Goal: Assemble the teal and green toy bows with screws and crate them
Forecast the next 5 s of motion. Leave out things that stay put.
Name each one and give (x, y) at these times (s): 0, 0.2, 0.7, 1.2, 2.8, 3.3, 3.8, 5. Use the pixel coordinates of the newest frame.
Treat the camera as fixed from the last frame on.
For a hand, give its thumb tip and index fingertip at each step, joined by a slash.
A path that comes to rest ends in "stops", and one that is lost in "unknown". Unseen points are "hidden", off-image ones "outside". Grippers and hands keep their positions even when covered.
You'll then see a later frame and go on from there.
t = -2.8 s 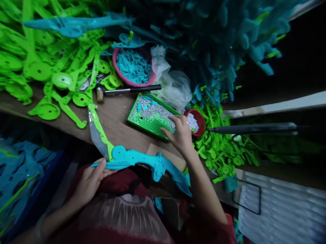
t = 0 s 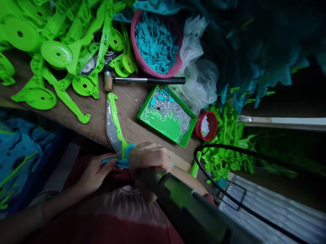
teal and green toy bow: (126, 157) (150, 160) (156, 161) (155, 162) (155, 175) (159, 172) hidden (158, 167)
grey electric screwdriver: (196, 210) (249, 173) (227, 124) (225, 122) outside (321, 169) stops
small hammer with black handle: (143, 80) (143, 80) (143, 80) (143, 80) (143, 80) (142, 78) (131, 92) (223, 210)
left hand: (117, 159)/(122, 159) (117, 159)/(121, 158) (116, 160)/(119, 159) (116, 158)/(120, 159) (96, 168)/(93, 163) (158, 171)/(164, 164) unknown
right hand: (138, 186)/(135, 177) (180, 153)/(180, 142) (185, 115)/(191, 108) (185, 114)/(192, 108) (257, 153)/(253, 138) (137, 105)/(127, 93) (137, 116)/(122, 92) (231, 229)/(241, 215)

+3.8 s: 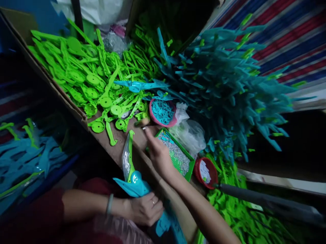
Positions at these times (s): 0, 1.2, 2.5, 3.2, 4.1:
teal and green toy bow: hidden (161, 200) (170, 198) (172, 202) (163, 197)
small hammer with black handle: (146, 131) outside outside outside (212, 223)
right hand: (151, 145)/(145, 130) outside outside outside (217, 229)/(217, 213)

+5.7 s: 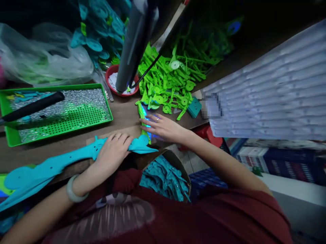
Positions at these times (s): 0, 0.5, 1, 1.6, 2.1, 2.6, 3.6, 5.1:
teal and green toy bow: (93, 150) (85, 155) (84, 157) (83, 159) (67, 171) (79, 167) (77, 151) (90, 148)
left hand: (128, 149)/(131, 139) (124, 152)/(119, 141) (107, 154)/(104, 143) (128, 164)/(137, 152) (160, 166)/(166, 149) (143, 165)/(154, 159) (108, 143)/(108, 131) (103, 163)/(97, 144)
right hand: (151, 133)/(142, 127) (149, 141)/(147, 130) (147, 142)/(145, 137) (160, 153)/(149, 135) (170, 155)/(157, 138) (157, 148)/(151, 140) (130, 89)/(124, 91) (118, 151)/(113, 146)

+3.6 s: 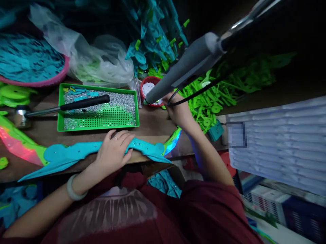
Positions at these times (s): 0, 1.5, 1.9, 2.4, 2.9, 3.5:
teal and green toy bow: (104, 147) (115, 147) (116, 156) (123, 149) (104, 180) outside
left hand: (131, 147)/(134, 136) (122, 164)/(122, 145) (120, 163)/(121, 149) (126, 148)/(122, 140) (103, 231)/(118, 218) outside
right hand: (164, 101)/(156, 101) (139, 157)/(135, 151) (127, 172)/(121, 162) (126, 159)/(121, 150) (158, 180)/(162, 167) unknown

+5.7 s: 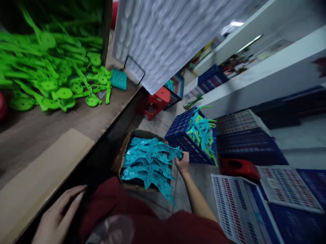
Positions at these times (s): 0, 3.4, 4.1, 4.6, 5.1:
teal bow half shell with wires: (154, 147) outside (26, 177) stops

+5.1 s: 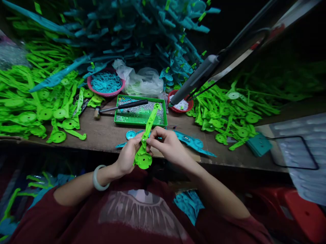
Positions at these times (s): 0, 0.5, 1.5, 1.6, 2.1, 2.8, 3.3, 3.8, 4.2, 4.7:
green bow limb with round end: (148, 134) (148, 135) (134, 114) (143, 109) (156, 116) (164, 114) (167, 121) (144, 115) (154, 120) (150, 124)
left hand: (143, 137)/(153, 133) (144, 139)/(148, 135) (134, 118)/(134, 111) (140, 120)/(141, 111) (146, 126)/(151, 116) (155, 129)/(160, 119) (150, 133)/(162, 124) (143, 128)/(141, 120) (143, 134)/(147, 126) (145, 132)/(148, 122)
right hand: (146, 139)/(153, 143) (147, 142)/(153, 147) (153, 139)/(151, 141) (156, 138)/(154, 140) (171, 131)/(168, 130) (171, 136)/(168, 135) (176, 136)/(174, 135) (163, 141)/(164, 130) (160, 137)/(157, 129) (163, 143)/(154, 137)

